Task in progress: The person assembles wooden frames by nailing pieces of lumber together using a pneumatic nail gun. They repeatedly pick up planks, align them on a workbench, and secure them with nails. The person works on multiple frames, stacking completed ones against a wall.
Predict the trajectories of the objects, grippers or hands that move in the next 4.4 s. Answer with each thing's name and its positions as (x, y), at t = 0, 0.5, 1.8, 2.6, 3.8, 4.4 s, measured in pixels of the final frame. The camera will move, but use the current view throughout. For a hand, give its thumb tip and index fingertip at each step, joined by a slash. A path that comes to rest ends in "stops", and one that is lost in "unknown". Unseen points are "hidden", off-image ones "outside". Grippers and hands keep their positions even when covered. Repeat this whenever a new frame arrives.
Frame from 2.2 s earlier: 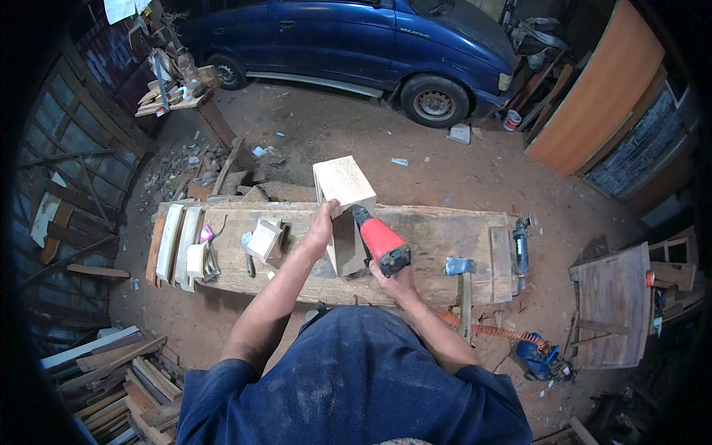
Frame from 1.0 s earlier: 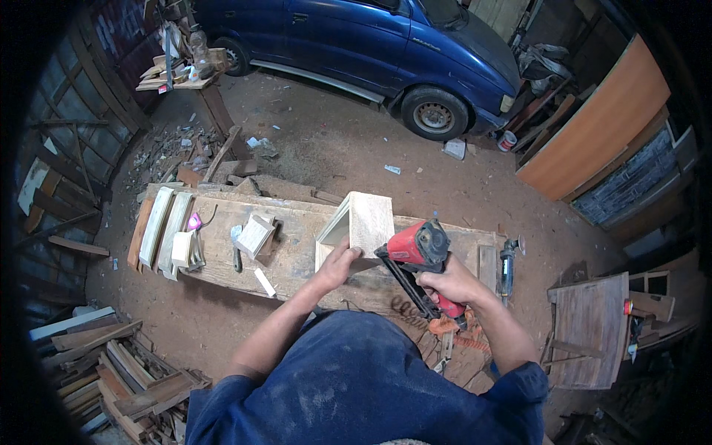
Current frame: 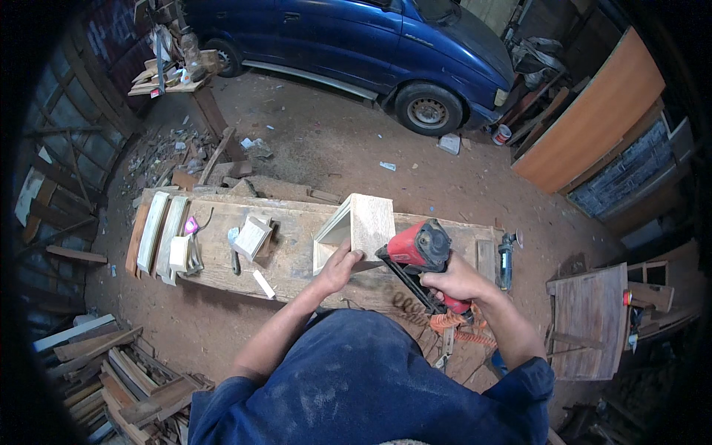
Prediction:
red pneumatic nail gun: (423, 261) (436, 254) (417, 287) stops
assembled wooden box frame: (355, 231) (349, 229) (326, 239) (204, 232) (214, 235) (211, 231)
left hand: (359, 254)/(362, 237) (335, 244)/(347, 238) (277, 217)/(299, 210) (197, 224)/(207, 236) (207, 231)/(208, 228) (207, 228)/(210, 231)
right hand: (422, 279)/(419, 273) (430, 263)/(430, 263) (355, 282)/(360, 272) (240, 246)/(247, 239) (323, 278)/(325, 283) (323, 298)/(324, 303)

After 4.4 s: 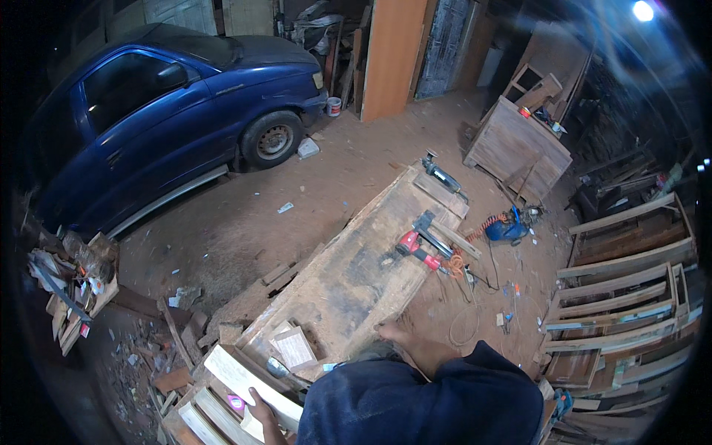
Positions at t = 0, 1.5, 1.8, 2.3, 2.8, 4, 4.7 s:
long mitered plank with wavy grain: (222, 417) (222, 417) (222, 417) (237, 431) (227, 433) (312, 310) (361, 286)
long mitered pale plank: hidden hidden hidden hidden (236, 435) (322, 313) hidden
left hand: (250, 389)/(250, 390) (299, 429)/(293, 428) outside outside outside/(267, 444) (335, 329)/(294, 323) (352, 299)/(324, 289)
right hand: (373, 327)/(376, 329) (403, 335)/(408, 340) (415, 341)/(420, 345) (348, 367)/(352, 367) (237, 431)/(247, 428) (391, 288)/(395, 271) (431, 268)/(431, 251)

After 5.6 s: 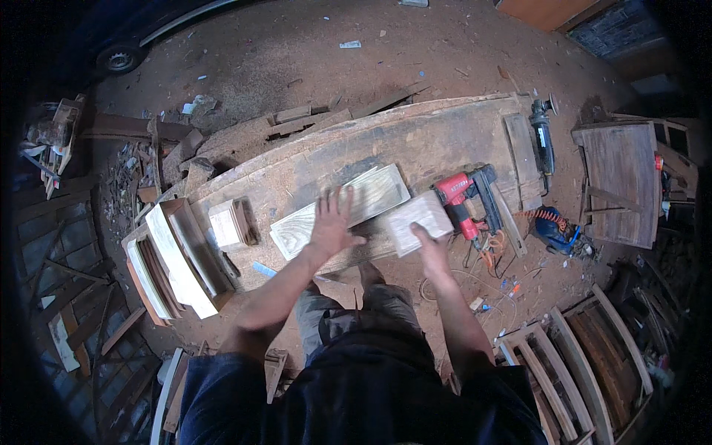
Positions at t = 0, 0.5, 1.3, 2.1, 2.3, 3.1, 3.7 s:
red pneumatic nail gun: (464, 199) (464, 199) (464, 199) (459, 197) (454, 202) (438, 191) (435, 192)
long mitered plank with wavy grain: (339, 212) (308, 168) stops
long mitered pale plank: (343, 220) (343, 220) (324, 214) (347, 206) (345, 205) (357, 199) (353, 200)
short mitered wood block: (417, 222) (434, 219) (411, 204) (387, 216) (367, 216) (354, 222) (353, 222)
left hand: (358, 239)/(351, 187) (340, 197)/(328, 155) (398, 215)/(392, 172) (395, 221)/(387, 180) (385, 219)/(381, 181) stops
right hand: (414, 226)/(421, 214) (430, 228)/(435, 219) (400, 219)/(406, 210) (450, 221)/(469, 198) (454, 225)/(465, 208) (439, 197)/(437, 200) (436, 198)/(435, 203)

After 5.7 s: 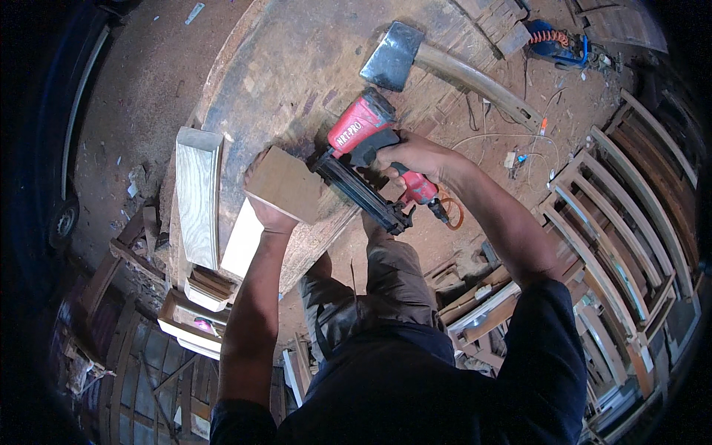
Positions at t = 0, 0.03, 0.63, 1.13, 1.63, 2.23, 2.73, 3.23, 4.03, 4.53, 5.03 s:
red pneumatic nail gun: (372, 154) (372, 154) (377, 156) (445, 197) (443, 185) (308, 106) (316, 111) stops
long mitered pale plank: (247, 231) (247, 232) (245, 235) (279, 251) (286, 229) (274, 276) (274, 276) (274, 276) (245, 274) (226, 298) (251, 264)
short mitered wood block: (285, 185) (285, 185) (281, 183) (194, 208) (243, 287) (247, 314) stops
short mitered wood block: (207, 291) (207, 291) (207, 291) (207, 291) (207, 291) (207, 291) (207, 291) (207, 291) (181, 290) (289, 192) (307, 174)
left hand: (319, 183)/(290, 158) (319, 184)/(290, 158) (321, 188)/(295, 158) (230, 193)/(218, 180) (224, 263)/(242, 241) outside outside unknown
right hand: (380, 165)/(386, 165) (380, 165)/(386, 165) (388, 166)/(390, 166) (450, 201)/(445, 195) (442, 181)/(441, 177) (326, 116)/(304, 81) (395, 158)/(391, 124) (373, 213)/(388, 178) (272, 272)/(276, 229) (296, 232)/(297, 215) (308, 204)/(312, 189)

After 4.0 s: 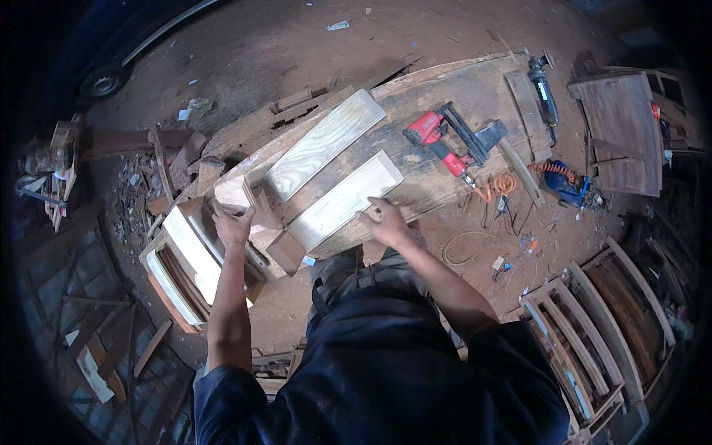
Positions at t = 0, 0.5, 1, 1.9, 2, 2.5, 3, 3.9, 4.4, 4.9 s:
red pneumatic nail gun: (444, 139) (444, 139) (444, 139) (444, 139) (444, 139) (444, 139) (439, 138) (427, 140) (430, 137) (438, 136)
long mitered pale plank: (345, 202) (331, 203) (332, 209) (335, 207) (335, 207) (333, 203) (338, 199) stops
short mitered wood block: (235, 196) (410, 170) (410, 173) (406, 175) (407, 175) (402, 177) (385, 184) (380, 185) stops
left hand: (257, 211)/(216, 201) (393, 199)/(373, 153) (403, 188)/(382, 148) (398, 183)/(383, 151) (397, 182)/(383, 150) (398, 185)/(383, 153) (390, 190)/(376, 158) stops
right hand: (356, 218)/(371, 195) (403, 194)/(403, 187) (404, 190)/(408, 183) (400, 190)/(405, 182) (401, 190)/(406, 181) (398, 188)/(402, 178) (435, 172)/(444, 142) (427, 155)/(413, 162) (431, 161)/(418, 165) (437, 170)/(426, 174)

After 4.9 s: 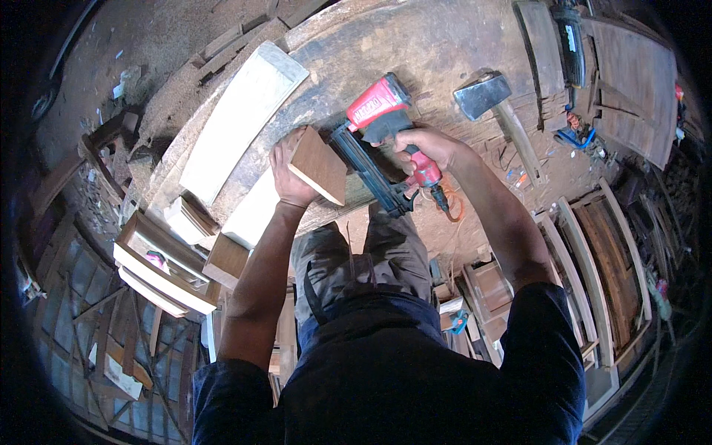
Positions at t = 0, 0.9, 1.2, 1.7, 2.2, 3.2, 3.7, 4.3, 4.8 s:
red pneumatic nail gun: (384, 136) (397, 148) (397, 150) (399, 161) (239, 406) stops
long mitered plank with wavy grain: (240, 119) (240, 119) (240, 119) (240, 119) (240, 119) (296, 169) (275, 138) (283, 145) (307, 183)
long mitered pale plank: (258, 207) (258, 207) (258, 207) (264, 204) (259, 241) (473, 253) (471, 227) (436, 240) (456, 243)
short mitered wood block: (226, 261) (226, 261) (226, 261) (225, 263) (217, 307) (406, 326) (395, 324) (362, 353) (357, 359)
short mitered wood block: (318, 166) (317, 166) (319, 166) (331, 160) (299, 171) (453, 151) (417, 132) (343, 113) (388, 107)
left hand: (329, 164)/(308, 129) (334, 166)/(307, 130) (334, 166)/(306, 130) (344, 172)/(314, 128) (344, 218)/(324, 147) (303, 199)/(270, 154) (282, 172)/(250, 127) (294, 178)/(252, 141) (300, 206)/(294, 186)
right hand: (395, 146)/(380, 147) (409, 165)/(404, 167) (410, 168)/(410, 169) (446, 163)/(450, 149) (391, 176)/(397, 134) (449, 260)/(500, 209) (431, 247)/(498, 201) (394, 266)/(451, 177) (417, 263)/(466, 184)

